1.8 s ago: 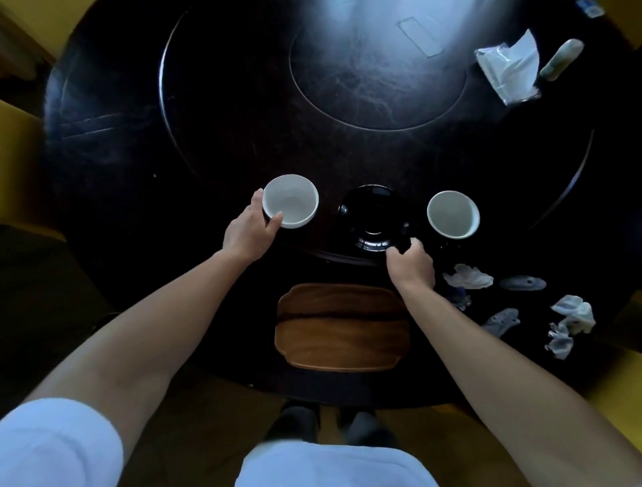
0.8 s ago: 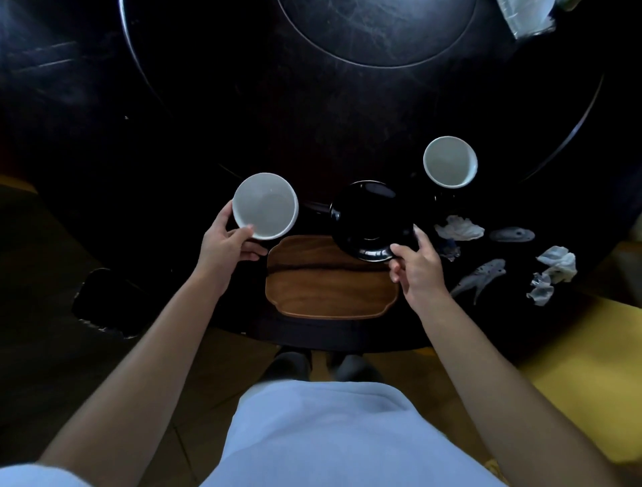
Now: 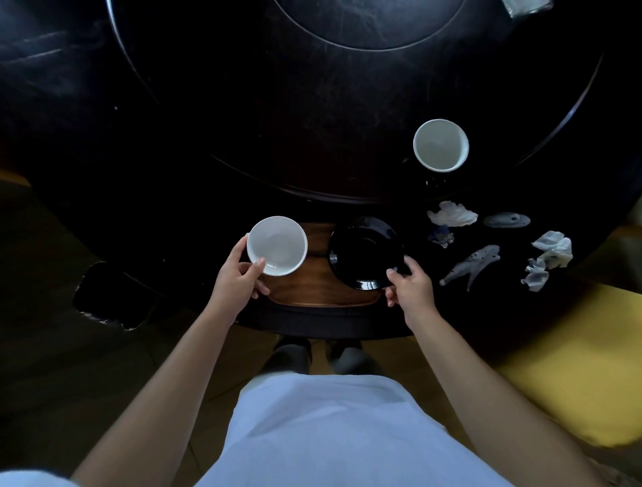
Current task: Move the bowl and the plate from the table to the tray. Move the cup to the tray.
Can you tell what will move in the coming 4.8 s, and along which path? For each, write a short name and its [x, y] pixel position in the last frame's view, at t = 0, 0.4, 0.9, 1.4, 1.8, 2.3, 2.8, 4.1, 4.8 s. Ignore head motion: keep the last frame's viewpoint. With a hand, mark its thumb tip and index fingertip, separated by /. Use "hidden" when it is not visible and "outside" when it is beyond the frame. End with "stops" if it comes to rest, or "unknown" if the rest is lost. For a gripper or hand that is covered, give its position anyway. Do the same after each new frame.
black cup with white interior: [440, 148] [440, 148] [440, 148] [441, 147] [440, 147] [424, 158] [363, 230] [366, 247] [366, 247]
left hand: [263, 260]/[250, 234] [263, 260]/[249, 234] [261, 260]/[247, 236] [295, 170]/[286, 153] [332, 155]/[321, 127] [323, 151]/[314, 124] [311, 149]/[303, 122] [355, 152]/[358, 125] [448, 143]/[451, 115]
right hand: [388, 272]/[404, 257] [397, 266]/[405, 252] [395, 259]/[401, 251] [450, 190]/[454, 184] [443, 183]/[432, 186] [433, 192]/[424, 200] [372, 264]/[364, 269] [473, 282]/[470, 272] [456, 223]/[459, 208]

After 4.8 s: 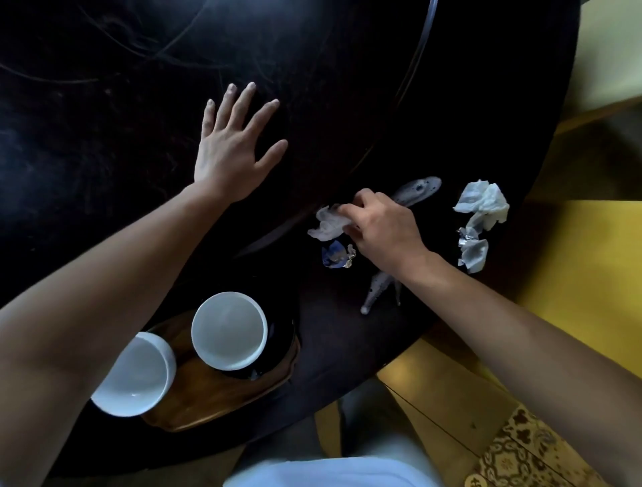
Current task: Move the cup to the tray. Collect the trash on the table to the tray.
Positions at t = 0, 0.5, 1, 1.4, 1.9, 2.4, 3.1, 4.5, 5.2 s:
crumpled white paper towel: [330, 223] [429, 182] [473, 195] [491, 174] [575, 203] [575, 230] [515, 228] [348, 333] [205, 423]
large crumpled white tissue: [483, 204] [484, 205] [486, 206] [492, 195] [551, 229] [553, 255] [502, 253] [363, 358] [199, 403]
small white paper scrap: [473, 255] [473, 255] [473, 255] [473, 255] [473, 255] [466, 251] hidden outside [163, 441]
twisted foil scrap: [350, 256] [350, 256] [350, 256] [350, 256] [350, 256] [350, 256] [350, 256] [154, 459] [176, 417]
left hand: [282, 141]/[272, 100] [314, 189]/[311, 160] [339, 257]/[342, 248] [365, 227]/[376, 221] [499, 239]/[481, 192] [481, 240]/[478, 215] [377, 242]/[369, 219] [156, 472]/[146, 475] [168, 429]/[164, 426]
right hand: [349, 228]/[344, 209] [443, 195]/[447, 176] [479, 211]/[488, 203] [491, 187]/[510, 170] [571, 216]/[570, 212] [574, 242]/[573, 237] [518, 239]/[526, 225] [363, 349]/[367, 325] [217, 425]/[225, 403]

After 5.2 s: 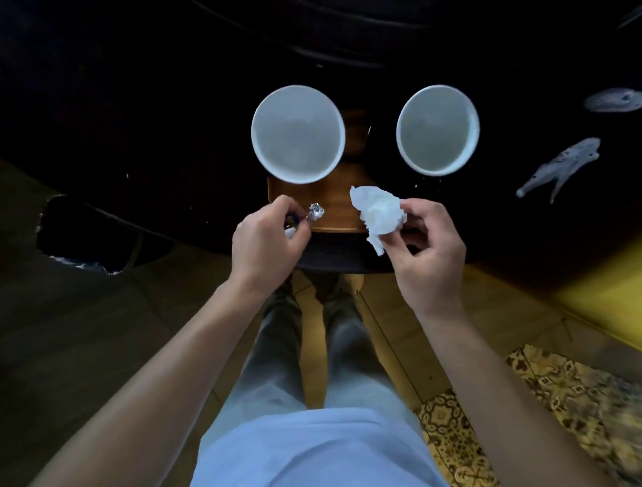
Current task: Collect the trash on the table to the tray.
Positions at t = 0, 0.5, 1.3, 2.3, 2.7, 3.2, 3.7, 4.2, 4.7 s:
crumpled white paper towel: [381, 214] [369, 215] [356, 201] [358, 200] [358, 201] [359, 201] [360, 200] [359, 196] [331, 199]
large crumpled white tissue: [365, 199] [353, 201] [342, 186] [343, 186] [342, 187] [342, 187] [344, 186] [343, 181] [349, 184]
blue wrapper: hidden [279, 214] hidden [272, 186] [318, 189] stops
small white paper scrap: [290, 231] [284, 226] [279, 210] [279, 200] [279, 192] [277, 206] [278, 195] [288, 197] [295, 200]
crumpled silver foil wrapper: hidden hidden [285, 203] [303, 200] [307, 211] stops
left hand: [305, 220]/[299, 216] [308, 204]/[291, 199] [297, 206]/[268, 174] [293, 210]/[256, 166] [288, 202]/[281, 212] [275, 217]/[270, 186] [283, 206]/[262, 172] [283, 196]/[277, 187] [291, 193]/[280, 188]
right hand: [382, 225]/[399, 207] [367, 226]/[384, 208] [358, 215]/[374, 194] [356, 213]/[374, 193] [356, 213]/[375, 193] [357, 213]/[374, 192] [358, 211]/[375, 191] [358, 208]/[376, 191] [344, 212]/[356, 193]

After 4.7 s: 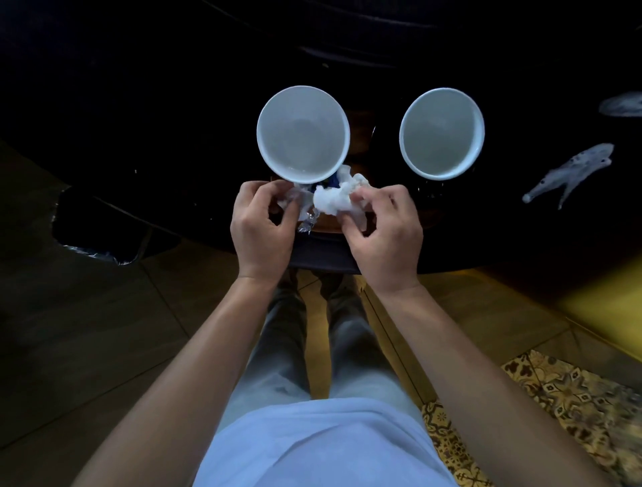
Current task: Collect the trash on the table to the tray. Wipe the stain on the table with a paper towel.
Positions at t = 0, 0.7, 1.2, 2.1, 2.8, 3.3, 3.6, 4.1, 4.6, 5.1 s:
crumpled white paper towel: [333, 200] [327, 201] [331, 201] [421, 196] [576, 226] outside outside [628, 133] outside [619, 112]
small white paper scrap: [298, 200] [296, 198] [284, 198] [283, 205] stops
left hand: [293, 193]/[283, 187] [294, 208]/[283, 202] [293, 195]/[284, 191] [327, 71]/[323, 48] [437, 19]/outside [572, 10]/outside [577, 7]/outside [584, 5]/outside [574, 25]/outside [582, 9]/outside
right hand: [346, 213]/[359, 195] [345, 199]/[368, 170] [339, 209]/[353, 184] [416, 204]/[439, 192] [567, 228]/[582, 231] outside outside [634, 146]/[637, 138] outside [637, 110]/[636, 106]

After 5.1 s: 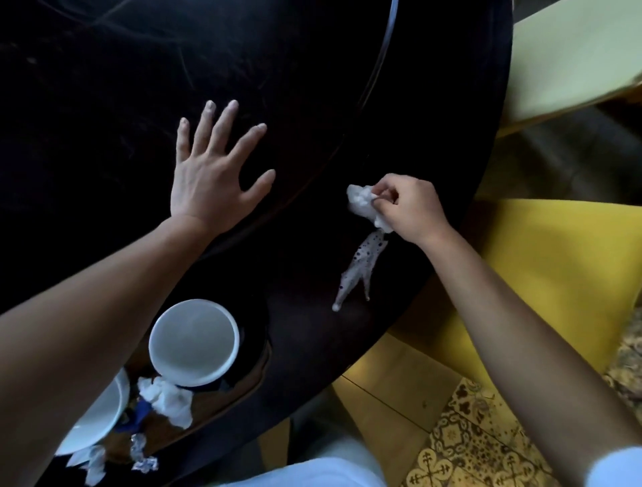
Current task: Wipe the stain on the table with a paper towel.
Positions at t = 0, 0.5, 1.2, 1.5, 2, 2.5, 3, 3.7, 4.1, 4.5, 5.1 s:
crumpled white paper towel: [366, 204] [354, 221] [361, 222] [337, 298] [368, 221] [370, 235] [403, 180] [435, 156] [365, 243] [453, 144] [374, 238]
right hand: [376, 199]/[375, 195] [368, 219]/[363, 214] [372, 221]/[367, 216] [357, 303]/[346, 300] [386, 219]/[381, 213] [377, 245]/[373, 235] [416, 190]/[412, 179] [450, 162]/[447, 152] [378, 245]/[374, 239] [468, 150]/[467, 141] [385, 244]/[384, 235]

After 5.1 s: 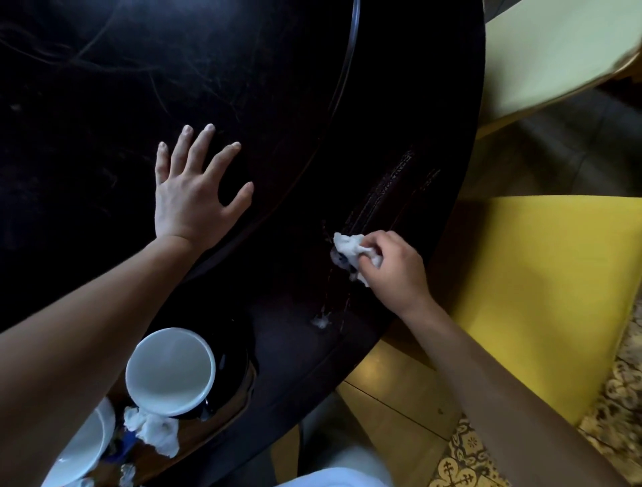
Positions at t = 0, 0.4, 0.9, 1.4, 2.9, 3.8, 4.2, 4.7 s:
crumpled white paper towel: [353, 250] [405, 220] [393, 221] [435, 132] [355, 239] [375, 191] [374, 209] [367, 195]
right hand: [365, 255]/[364, 246] [411, 226]/[418, 216] [403, 231]/[402, 215] [447, 144]/[445, 136] [373, 246]/[366, 233] [387, 199]/[379, 189] [388, 220]/[386, 205] [373, 195]/[371, 179]

